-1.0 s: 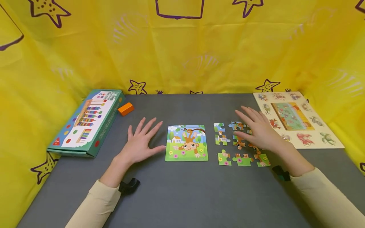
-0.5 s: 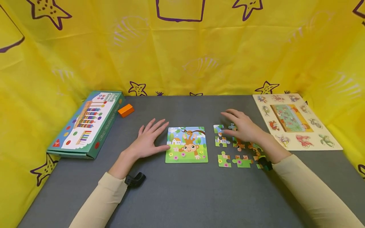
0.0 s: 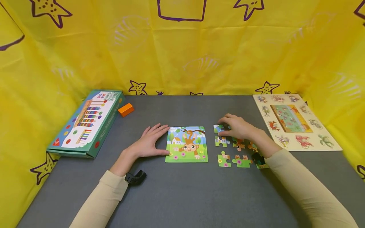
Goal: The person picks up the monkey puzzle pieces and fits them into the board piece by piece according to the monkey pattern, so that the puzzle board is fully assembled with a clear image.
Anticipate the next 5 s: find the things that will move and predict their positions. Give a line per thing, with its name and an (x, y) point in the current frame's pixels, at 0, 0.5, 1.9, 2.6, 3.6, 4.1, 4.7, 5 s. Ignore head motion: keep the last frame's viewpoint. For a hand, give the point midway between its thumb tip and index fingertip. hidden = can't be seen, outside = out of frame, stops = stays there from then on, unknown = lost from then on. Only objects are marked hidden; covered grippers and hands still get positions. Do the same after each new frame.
sky and leaves corner puzzle piece: (218, 129) (220, 129) (175, 132) stops
right hand: (217, 130) (220, 129) (177, 129) (175, 136) (200, 126) (219, 122) (231, 124) (232, 127)

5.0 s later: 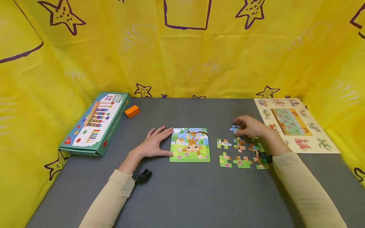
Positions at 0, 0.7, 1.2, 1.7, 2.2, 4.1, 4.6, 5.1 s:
monkey tail and branch puzzle piece: (236, 129) (236, 129) (231, 126) (214, 127) (197, 131) (189, 133) stops
right hand: (233, 129) (236, 130) (231, 124) (213, 125) (196, 128) (187, 137) (188, 137) (203, 130)

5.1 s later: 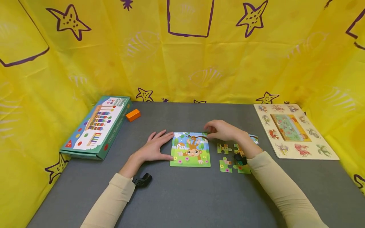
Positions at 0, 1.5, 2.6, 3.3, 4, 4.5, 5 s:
branch tip corner puzzle piece: (254, 139) (252, 138) (239, 133) (207, 136) (203, 138) stops
right hand: (204, 134) (249, 138) (237, 130) (205, 133) (198, 138) (197, 142) (200, 141)

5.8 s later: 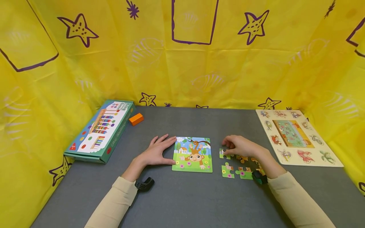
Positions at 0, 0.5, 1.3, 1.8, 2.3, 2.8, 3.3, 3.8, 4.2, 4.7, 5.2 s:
house and fence puzzle piece: (225, 153) (225, 153) (214, 148) (195, 147) (187, 147) (183, 149) stops
right hand: (222, 150) (223, 155) (211, 146) (196, 145) (187, 147) (182, 150) (180, 151) (179, 155) (181, 154) (197, 147) (220, 145)

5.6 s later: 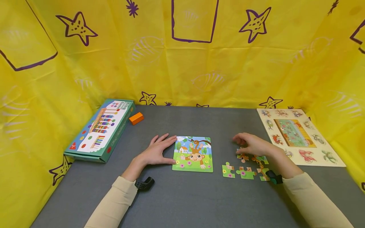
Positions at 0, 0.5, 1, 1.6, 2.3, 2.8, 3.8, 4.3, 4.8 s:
monkey face puzzle piece: (243, 156) (242, 154) (243, 153) (233, 148) (198, 150) (193, 150) stops
right hand: (233, 148) (239, 153) (241, 151) (232, 142) (198, 142) (192, 145) (191, 154) (221, 142) (248, 147)

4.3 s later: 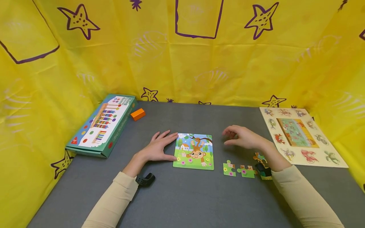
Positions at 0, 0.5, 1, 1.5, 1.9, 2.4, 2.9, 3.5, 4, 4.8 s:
monkey ear and tree puzzle piece: (260, 157) (260, 157) (261, 157) (261, 156) (254, 151) (226, 145) (208, 149) stops
right hand: (223, 141) (250, 146) (258, 157) (257, 157) (251, 148) (225, 141) (207, 146) (203, 146) (202, 152) (203, 152)

